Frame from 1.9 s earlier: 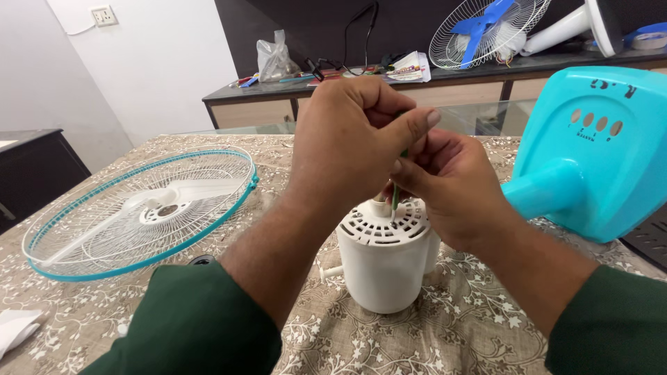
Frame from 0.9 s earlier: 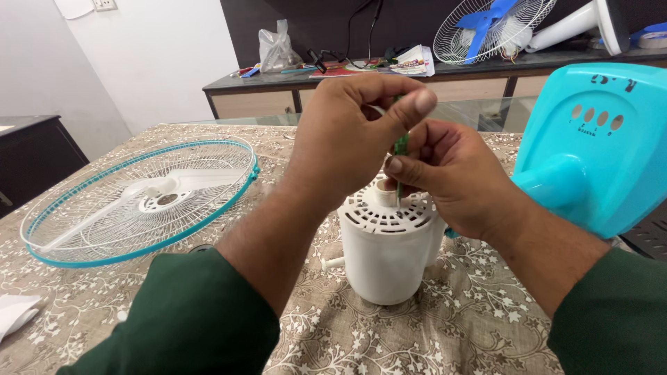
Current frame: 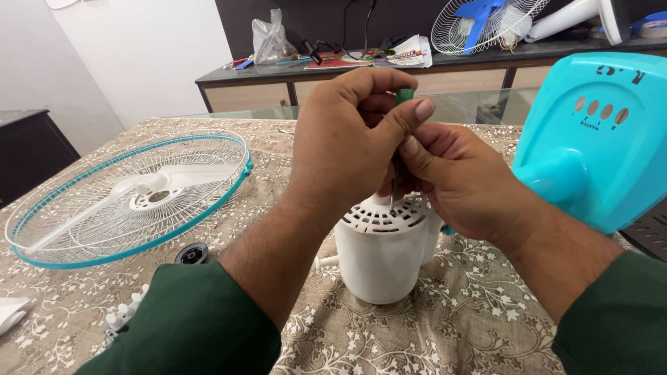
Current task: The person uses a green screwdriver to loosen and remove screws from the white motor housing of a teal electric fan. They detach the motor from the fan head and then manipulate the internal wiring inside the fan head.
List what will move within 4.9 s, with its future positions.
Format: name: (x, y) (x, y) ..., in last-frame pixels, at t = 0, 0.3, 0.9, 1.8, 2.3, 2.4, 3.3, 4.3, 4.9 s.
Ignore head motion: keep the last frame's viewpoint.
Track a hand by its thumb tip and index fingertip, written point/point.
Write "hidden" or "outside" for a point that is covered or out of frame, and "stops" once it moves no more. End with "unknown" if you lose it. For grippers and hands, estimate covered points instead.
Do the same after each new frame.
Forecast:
green screwdriver: (398, 152) (399, 154) (431, 116) (435, 122) (430, 122) (423, 124) (415, 124) (474, 118) (516, 184)
teal fan with white motor housing: (381, 249) (381, 249) (381, 249) (386, 239) (387, 241) (386, 242) (381, 243) (388, 244) (410, 249)
small metal screw: hidden hidden hidden (407, 186) (407, 186) (407, 186) (407, 186) hidden (430, 208)
left hand: (424, 105)/(412, 88) (423, 108)/(416, 94) (373, 115)/(355, 66) (367, 162)/(379, 158) (371, 165)/(379, 158) (365, 161)/(379, 165) (426, 72)/(444, 71) (419, 222)/(386, 160) (446, 273)/(404, 173)
right hand: (406, 138)/(382, 154) (403, 148)/(380, 162) (435, 109)/(415, 113) (427, 124)/(428, 95) (413, 132)/(423, 107) (406, 137)/(414, 123) (415, 129)/(405, 130) (462, 121)/(447, 127) (498, 192)/(485, 185)

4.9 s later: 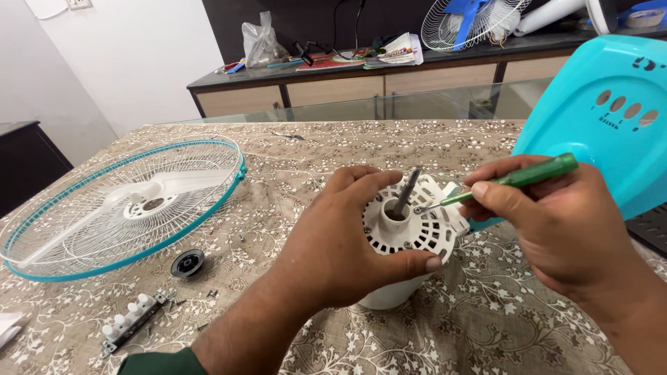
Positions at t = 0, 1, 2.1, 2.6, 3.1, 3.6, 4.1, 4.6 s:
green screwdriver: (502, 182) (494, 207) (476, 189) (479, 172) (480, 179) (458, 190) (452, 195) (550, 146)
teal fan with white motor housing: (401, 250) (393, 252) (379, 248) (387, 253) (395, 198) (386, 212) (382, 212) (378, 212)
small metal screw: (419, 209) (414, 212) hidden hidden hidden hidden (420, 191) hidden
left hand: (436, 273)/(392, 175) (413, 232)/(393, 202) (399, 163)/(396, 177) (412, 181)/(412, 179) (394, 142)/(402, 154) (385, 163)/(392, 171) (379, 162)/(384, 174) (361, 140)/(371, 152)
right hand: (485, 191)/(473, 184) (483, 202)/(464, 202) (426, 206)/(420, 173) (436, 174)/(436, 178) (441, 177)/(437, 180) (420, 194)/(425, 191) (418, 200)/(432, 204) (513, 145)/(516, 153)

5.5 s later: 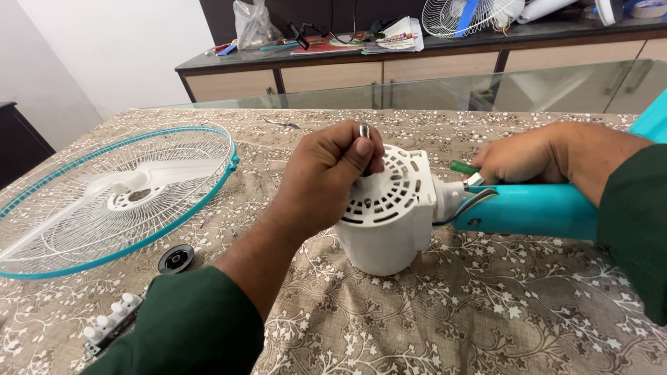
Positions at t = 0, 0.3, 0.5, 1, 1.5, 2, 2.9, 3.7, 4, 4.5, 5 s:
green screwdriver: (467, 169) (476, 151) (474, 149) (481, 146) (488, 146) (502, 124) (569, 236) (574, 244) (572, 246) (571, 252) (594, 250)
teal fan with white motor housing: (384, 219) (385, 218) (384, 217) (387, 212) (391, 194) (393, 193) (392, 196) (395, 190) (393, 191) (383, 190) (384, 192)
small metal screw: hidden hidden hidden hidden hidden hidden hidden (570, 200) (567, 203) (566, 209) (586, 201)
left hand: (370, 142)/(377, 162) (385, 144)/(393, 144) (383, 143)/(372, 158) (378, 139)/(366, 154) (391, 126)/(372, 137) (387, 126)/(370, 139) (385, 128)/(366, 147) (400, 132)/(380, 114) (387, 128)/(354, 100) (397, 152)/(453, 198) (423, 157)/(469, 184)
right hand: (479, 192)/(467, 189) (481, 174)/(476, 174) (474, 169)/(479, 173) (480, 169)/(481, 171) (492, 171)/(492, 178) (490, 142)/(497, 154) (574, 186)/(552, 195) (583, 198)/(560, 202) (582, 204)/(558, 206) (578, 209)/(555, 211) (593, 200)/(563, 201)

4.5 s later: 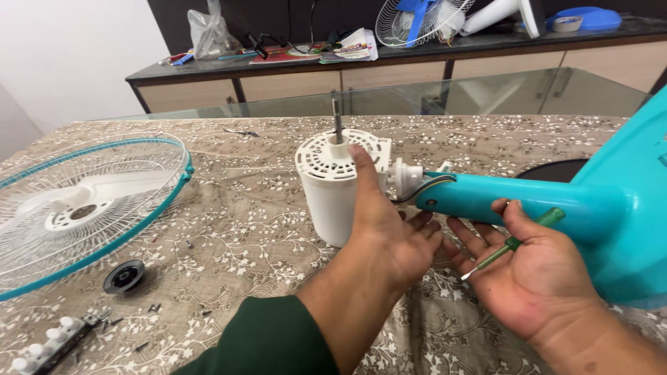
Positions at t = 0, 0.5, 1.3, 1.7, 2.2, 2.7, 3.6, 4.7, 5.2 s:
green screwdriver: (514, 243) (532, 240) (472, 123) (457, 132) (447, 136) (450, 118) (401, 117) (391, 133) (385, 148)
small metal screw: (508, 203) (524, 195) hidden hidden hidden hidden hidden hidden hidden
left hand: (353, 155)/(411, 198) (379, 159)/(425, 183) (382, 166)/(430, 189) (381, 166)/(429, 187) (385, 166)/(431, 187) (388, 168)/(433, 186) (390, 167)/(432, 185) (390, 167)/(426, 181) (390, 169)/(427, 186)
right hand: (517, 202)/(498, 205) (530, 194)/(505, 195) (444, 129)/(441, 137) (428, 132)/(427, 143) (418, 134)/(418, 147) (423, 121)/(421, 133) (375, 152)/(375, 145) (376, 159)/(382, 146) (384, 163)/(371, 143)

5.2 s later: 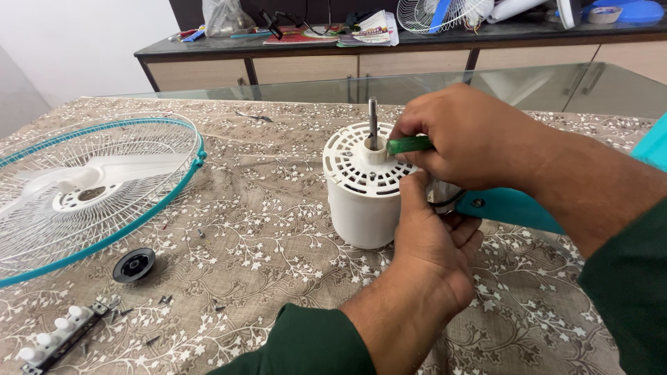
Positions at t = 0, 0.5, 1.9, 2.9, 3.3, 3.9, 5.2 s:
green screwdriver: (414, 145) (417, 135) (422, 135) (437, 95) (432, 90) (426, 86) (415, 94)
left hand: (418, 169)/(456, 189) (418, 170)/(458, 190) (422, 170)/(461, 192) (417, 170)/(470, 188) (417, 168)/(467, 193) (415, 167)/(465, 191) (418, 163)/(473, 191)
right hand: (412, 162)/(399, 139) (403, 164)/(410, 151) (403, 164)/(408, 157) (429, 77)/(438, 59) (426, 81)/(428, 58) (423, 81)/(425, 51) (403, 104)/(397, 46)

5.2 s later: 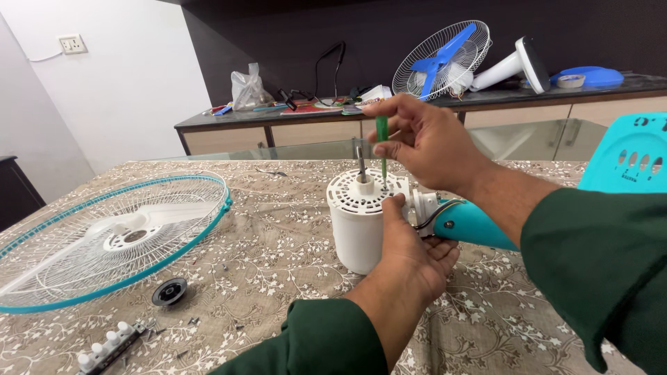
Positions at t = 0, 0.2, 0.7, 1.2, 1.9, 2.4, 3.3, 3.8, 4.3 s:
right hand: (375, 150)/(368, 116) (376, 150)/(373, 112) (376, 147)/(377, 111) (372, 149)/(371, 111) (374, 149)/(361, 110) (376, 149)/(382, 119) (370, 153)/(358, 109) (361, 153)/(370, 112) (369, 146)/(359, 109)

